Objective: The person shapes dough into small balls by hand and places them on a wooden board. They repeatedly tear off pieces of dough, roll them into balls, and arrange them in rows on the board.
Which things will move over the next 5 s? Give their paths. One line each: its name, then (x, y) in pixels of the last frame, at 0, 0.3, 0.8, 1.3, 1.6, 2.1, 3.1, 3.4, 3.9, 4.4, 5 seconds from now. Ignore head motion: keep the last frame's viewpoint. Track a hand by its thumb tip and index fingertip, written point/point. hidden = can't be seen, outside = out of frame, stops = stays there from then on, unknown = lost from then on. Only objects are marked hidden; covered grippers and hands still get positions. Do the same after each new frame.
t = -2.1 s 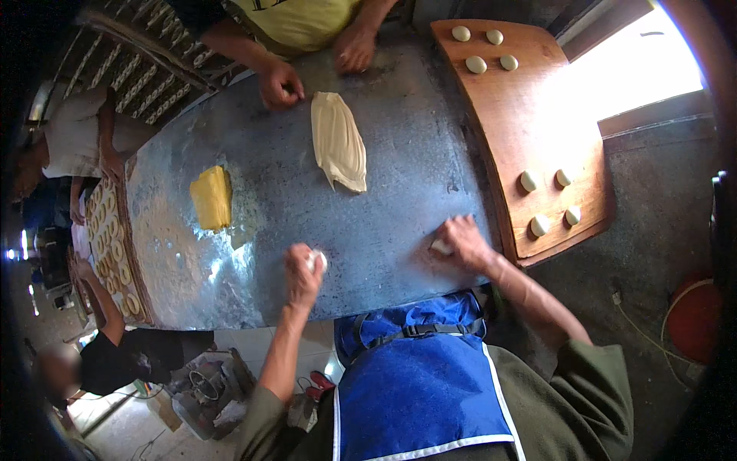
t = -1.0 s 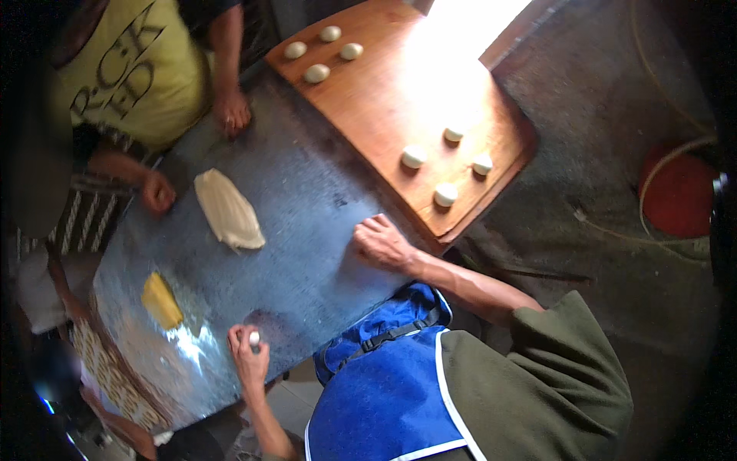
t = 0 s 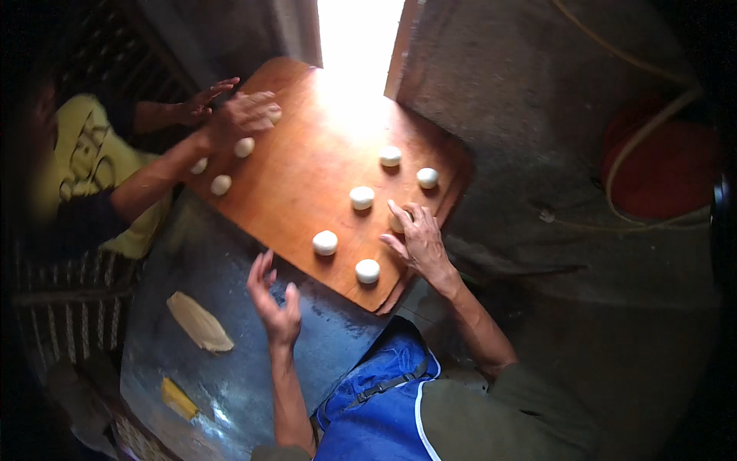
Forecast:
large piece of dough: (199, 322) (199, 322) (199, 322) (199, 322) (199, 322) (199, 322) (199, 322) (199, 322) (199, 322) (192, 316) (215, 330)
dough ball: (398, 220) (301, 296) (319, 392) (295, 355) (283, 333) (313, 352) (330, 346) (406, 230) (403, 221) stops
left hand: (290, 288)/(260, 258) (248, 411)/(231, 403) (261, 405)/(246, 401) (238, 398)/(226, 390) (240, 399)/(228, 392) (238, 405)/(224, 398) (258, 372)/(243, 362) (256, 352)/(242, 339) (244, 339)/(200, 346) (217, 327)/(206, 322) (220, 312)/(234, 311)
right hand: (400, 227)/(402, 202) (294, 302)/(283, 291) (317, 390)/(310, 381) (287, 375)/(279, 356) (291, 344)/(288, 336) (304, 340)/(300, 338) (346, 355)/(331, 349) (399, 247)/(408, 217) (372, 274)/(396, 223) (242, 336)/(242, 334) (236, 337)/(247, 330)

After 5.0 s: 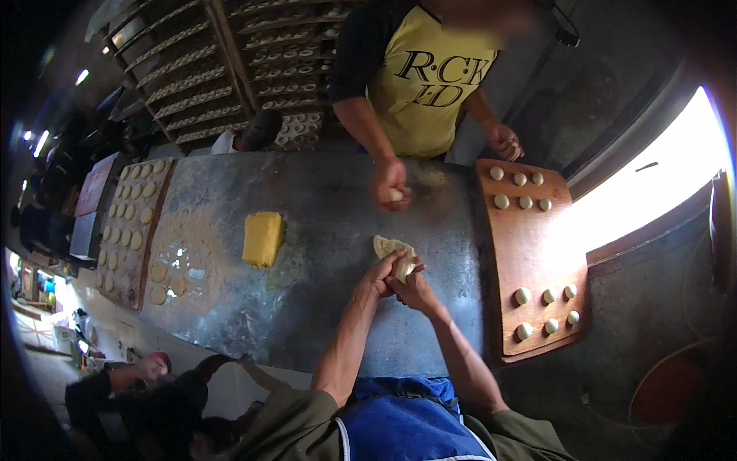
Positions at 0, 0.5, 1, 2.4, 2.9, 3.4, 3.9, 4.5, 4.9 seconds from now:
large piece of dough: (394, 254) (395, 265) (392, 285) stops
dough ball: hidden hidden (383, 308) (308, 318) (316, 302) (344, 316) (339, 328) (348, 337) (318, 324)
dough ball: hidden hidden (361, 271) (434, 355) (439, 330) (437, 337) (435, 344) (420, 342) (452, 326)
left hand: (400, 248)/(410, 260) (404, 256)/(410, 259) (392, 311)/(388, 312) (333, 318)/(320, 298) (332, 305)/(322, 301) (349, 314)/(338, 310) (352, 317)/(344, 313) (347, 314)/(341, 310) (332, 322)/(327, 320)
right hand: (393, 274)/(398, 280) (395, 273)/(385, 258) (354, 273)/(356, 268) (430, 355)/(441, 340) (425, 328)/(440, 317) (415, 332)/(428, 319) (420, 334)/(430, 323) (423, 329)/(431, 318) (440, 322)/(449, 318)

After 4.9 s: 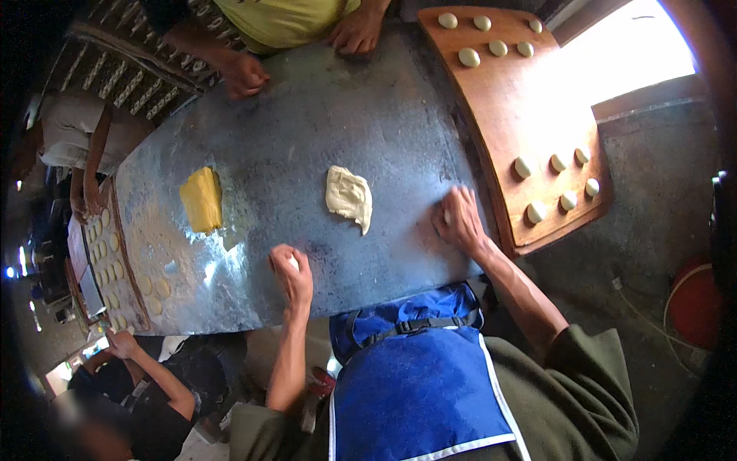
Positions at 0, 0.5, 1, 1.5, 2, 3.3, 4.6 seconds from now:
dough ball: (294, 263) (299, 272) (611, 155) (599, 156) stops
dough ball: (447, 216) (441, 231) (615, 197) (607, 183) stops
dough ball: hidden hidden hidden hidden hidden (336, 210) (319, 243)
dough ball: hidden hidden hidden hidden hidden (406, 279) (392, 228)
left hand: (307, 255)/(300, 256) (304, 281)/(307, 268) (598, 165)/(624, 140) (518, 200)/(527, 176) (334, 195)/(338, 169) (347, 210)/(333, 209) (330, 246)/(312, 242)
right hand: (429, 216)/(439, 210) (440, 242)/(441, 223) (615, 204)/(638, 197) (539, 211)/(563, 190) (353, 195)/(347, 172) (411, 274)/(397, 263) (396, 232)/(406, 211)

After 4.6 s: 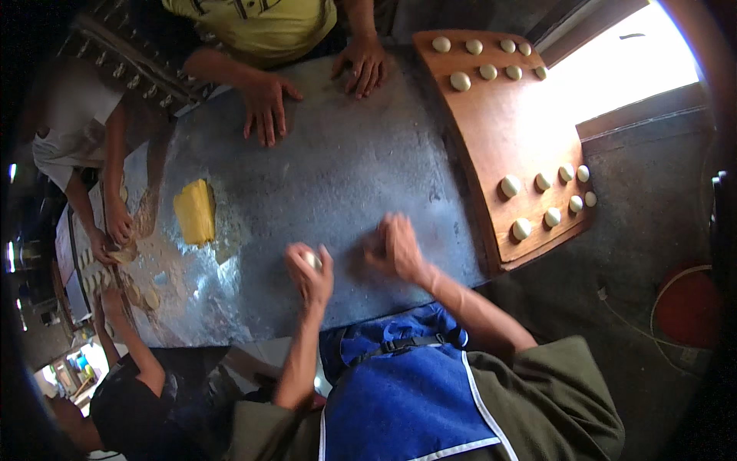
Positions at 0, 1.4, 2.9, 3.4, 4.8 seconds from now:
dough ball: (311, 259) (305, 279) (287, 277) (294, 260) (291, 279)
dough ball: (383, 245) (424, 244) (424, 244) (424, 241) (430, 248)
small dough scrap: hidden (327, 143) (353, 160) stops
left hand: (321, 262)/(304, 258) (304, 272)/(299, 262) (295, 258)/(278, 260) (320, 256)/(298, 251) (303, 279)/(292, 266)
right hand: (385, 249)/(396, 229) (340, 213)/(333, 162) (380, 251)/(377, 223) (409, 243)/(415, 223) (425, 250)/(427, 238)

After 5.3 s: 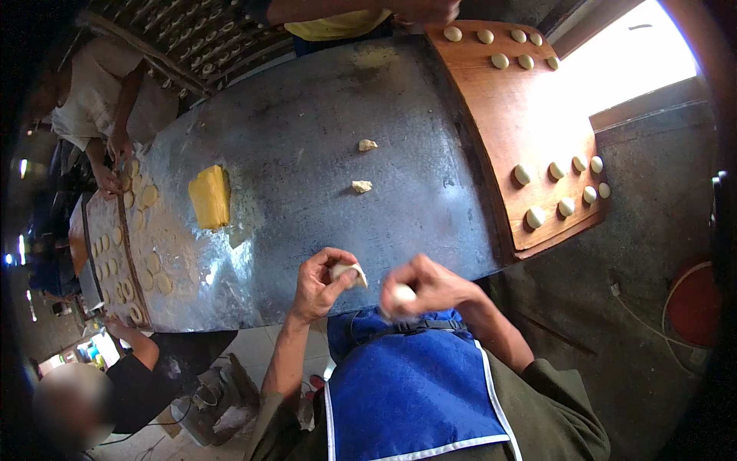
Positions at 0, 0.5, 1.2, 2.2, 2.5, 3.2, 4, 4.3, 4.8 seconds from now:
dough ball: (579, 164) (579, 164) (579, 164) (579, 164) (579, 164) (579, 160) (484, 214) (440, 237) (414, 226)
dough ball: (346, 273) (324, 248) (307, 250) (290, 278) (301, 286) (500, 102) stops
dough ball: (402, 295) (406, 238) (410, 224) (427, 235) (450, 210) (511, 143) stops
left hand: (348, 270)/(343, 256) (326, 243)/(313, 244) (310, 248)/(297, 249) (293, 272)/(287, 271) (303, 284)/(311, 274) (461, 135)/(469, 90) (282, 265)/(261, 247) (288, 255)/(268, 237) (287, 253)/(267, 237)
right hand: (399, 311)/(392, 301) (403, 256)/(410, 237) (410, 236)/(418, 222) (432, 237)/(438, 230) (439, 250)/(441, 236) (554, 154)/(566, 145) (396, 240)/(415, 216) (419, 251)/(427, 227) (418, 232)/(426, 222)

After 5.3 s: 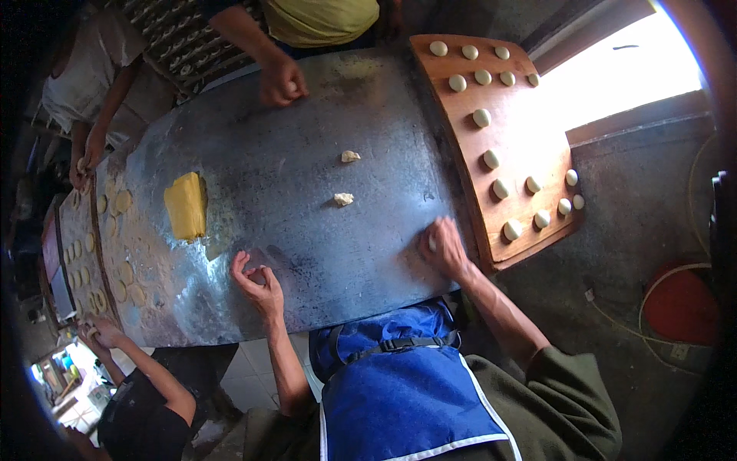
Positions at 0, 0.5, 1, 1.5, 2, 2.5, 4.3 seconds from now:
dough ball: (433, 242) (445, 256) (445, 252) (599, 189) (563, 183) hidden hidden
left hand: (261, 268)/(242, 252) (260, 266)/(242, 251) (255, 266)/(240, 252) (243, 264)/(230, 251) (377, 291)/(359, 263) (294, 355)/(282, 324) (256, 438)/(260, 424)
right hand: (420, 233)/(423, 232) (437, 246)/(442, 243) (436, 258)/(454, 236) (583, 181)/(618, 188) (434, 260)/(445, 224) (365, 394)/(312, 371) (181, 284)/(169, 264)

